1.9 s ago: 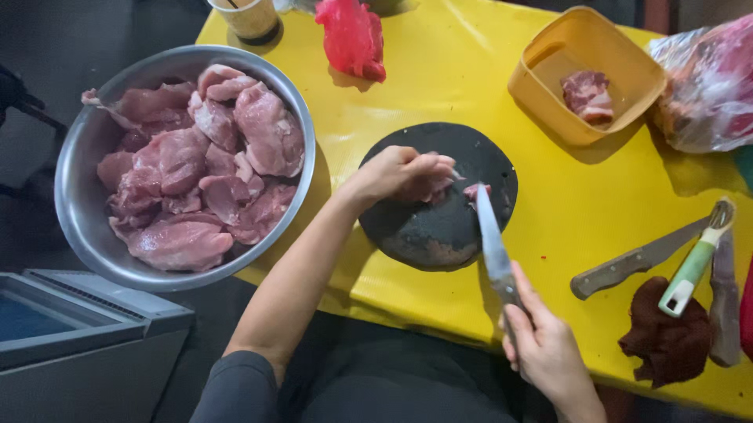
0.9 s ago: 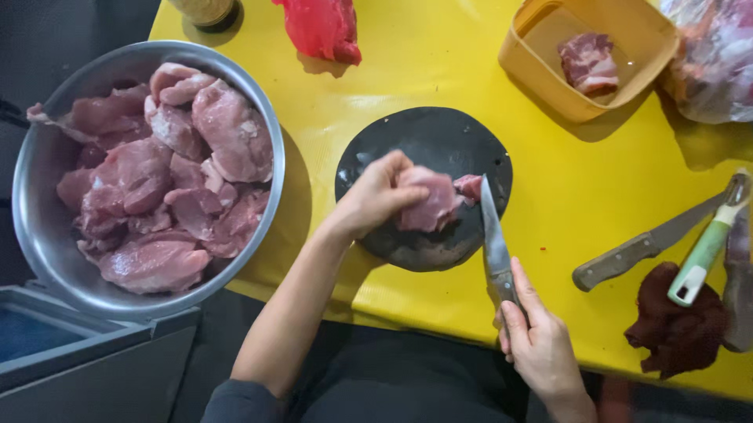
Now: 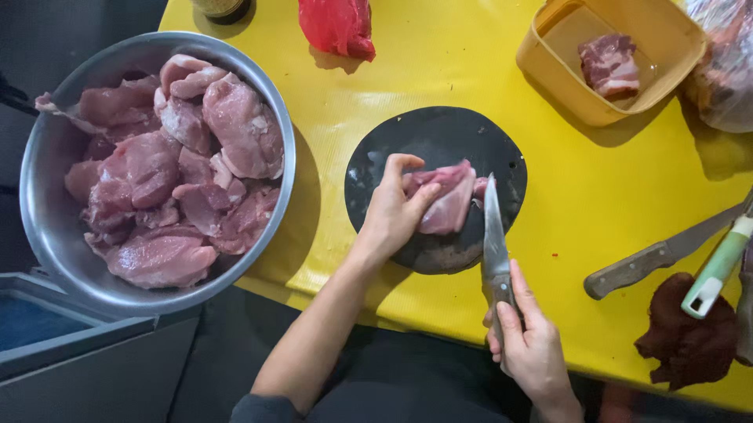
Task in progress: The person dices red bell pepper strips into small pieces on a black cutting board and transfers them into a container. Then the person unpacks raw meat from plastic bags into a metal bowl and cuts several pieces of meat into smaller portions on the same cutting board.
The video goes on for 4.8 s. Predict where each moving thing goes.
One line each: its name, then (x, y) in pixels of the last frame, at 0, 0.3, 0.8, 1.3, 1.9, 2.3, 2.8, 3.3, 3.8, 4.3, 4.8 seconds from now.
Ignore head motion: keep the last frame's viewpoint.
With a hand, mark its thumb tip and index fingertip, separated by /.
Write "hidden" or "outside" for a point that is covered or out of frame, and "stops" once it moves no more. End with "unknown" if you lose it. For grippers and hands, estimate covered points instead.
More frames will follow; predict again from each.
pointed kitchen knife with wooden handle: (498, 268) (477, 260) (493, 248) (472, 263) (448, 219) (472, 247) (445, 201) (438, 222) (444, 259) (445, 269) (425, 219)
pork piece with fat edge: (444, 199) (435, 198) (434, 198) (430, 199) (427, 203) (435, 204) (428, 204) (431, 193) (435, 202) (435, 204) (426, 187)
left hand: (437, 186)/(419, 167) (429, 179)/(429, 168) (431, 194)/(416, 183) (412, 168)/(405, 155) (420, 178)/(411, 176) (415, 184)/(407, 180) (418, 191)/(411, 189) (416, 193)/(407, 190) (411, 207)/(414, 184) (407, 213)/(419, 194) (407, 205)/(409, 189)
right hand: (500, 307)/(512, 262) (486, 300)/(491, 253) (498, 289)/(504, 245) (484, 302)/(486, 254) (458, 245)/(454, 206) (484, 288)/(481, 243) (453, 223)/(445, 182) (451, 247)/(443, 203) (456, 287)/(445, 243) (461, 299)/(449, 251) (439, 249)/(433, 211)

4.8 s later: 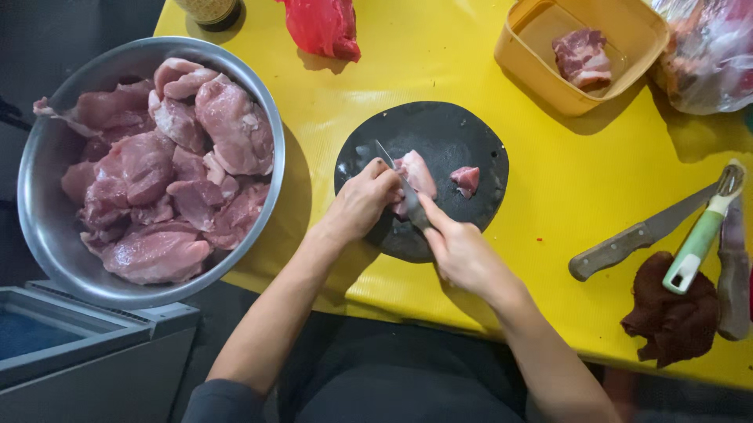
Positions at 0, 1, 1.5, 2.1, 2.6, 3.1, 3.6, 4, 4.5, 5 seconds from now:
pointed kitchen knife with wooden handle: (414, 208) (434, 239) (400, 218) (430, 256) (434, 278) (517, 254) (554, 251) (600, 249) (413, 181) (393, 172)
pork piece with fat edge: (414, 179) (412, 184) (404, 189) (404, 189) (404, 189) (404, 189) (476, 120) (573, 47) stops
thin lean meat trimming: hidden (368, 192) (352, 194) (384, 217) hidden hidden hidden hidden hidden hidden
meat slab with stringy tail: (111, 108) (111, 108) (111, 108) (111, 108) (111, 108) (111, 108) (111, 108) (111, 108) (111, 108) (129, 115)
left hand: (397, 196)/(398, 181) (373, 192)/(367, 188) (354, 200)/(361, 182) (387, 216)/(382, 207) (355, 195)/(352, 193) (332, 169)/(316, 147) (494, 96)/(484, 80) (502, 180)/(515, 160) (184, 159)/(170, 139) (86, 134)/(82, 125)
right hand: (429, 236)/(422, 200) (454, 276)/(446, 232) (417, 249)/(409, 202) (450, 299)/(442, 252) (459, 320)/(444, 270) (520, 300)/(526, 253) (554, 286)/(569, 242) (592, 283)/(618, 244) (432, 218)/(426, 169) (413, 208)/(409, 164)

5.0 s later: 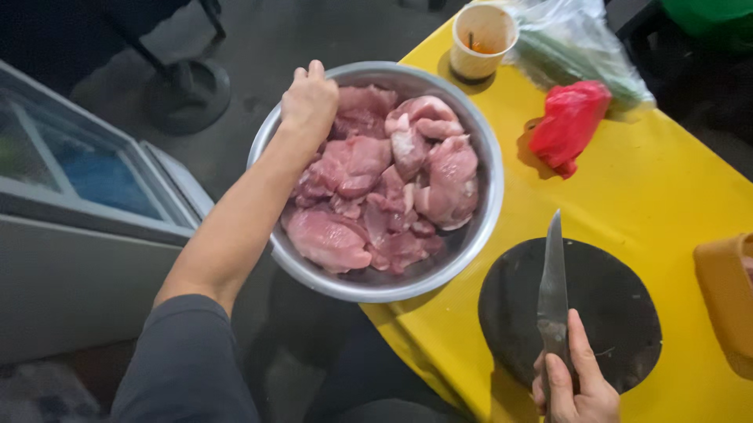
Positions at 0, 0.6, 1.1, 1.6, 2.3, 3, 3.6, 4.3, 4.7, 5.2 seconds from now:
pointed kitchen knife with wooden handle: (553, 317) (530, 317) (531, 311) (583, 362) outside outside outside outside (636, 373) (611, 414)
long fatty strip of pork: (424, 120) (424, 120) (435, 135) (420, 134) (673, 362) (621, 367) (614, 366) (631, 361) (621, 344) (626, 354)
meat slab with stringy tail: (360, 108) (369, 119) (346, 122) stops
left hand: (323, 104)/(325, 95) (355, 145)/(359, 122) (429, 134)/(433, 122) (421, 115)/(416, 102) (580, 320)/(602, 302) (588, 353)/(574, 345) (608, 335)/(592, 303) (646, 356)/(640, 317) (568, 325)/(561, 304) (546, 342)/(538, 324)
right hand: (554, 365)/(574, 322) (533, 360)/(551, 316) (535, 357)/(554, 311) (576, 412)/(602, 369) outside outside outside outside (612, 414)/(650, 381) outside/(626, 421)

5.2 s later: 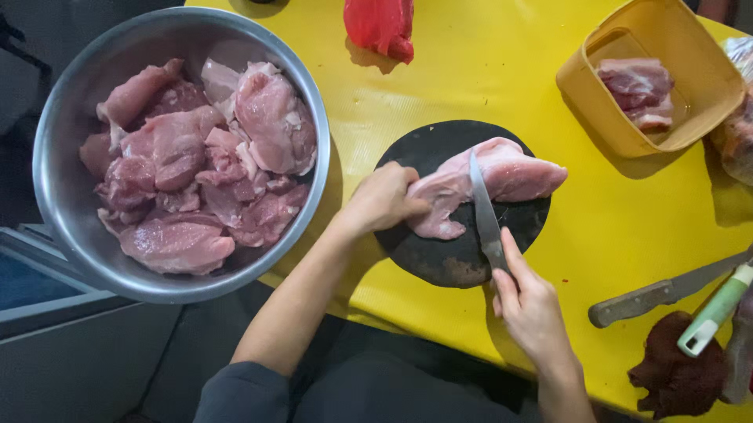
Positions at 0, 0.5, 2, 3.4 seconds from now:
pointed kitchen knife with wooden handle: (489, 235) (510, 259) (465, 271) (475, 272)
long fatty strip of pork: (485, 179) (477, 163) (477, 199) (487, 188)
left hand: (421, 206)/(412, 195) (432, 154)/(441, 145) (437, 255)/(435, 240) (393, 216)/(399, 179)
right hand: (496, 277)/(503, 233) (512, 304)/(525, 260) (482, 320)/(479, 272) (483, 322)/(487, 272)

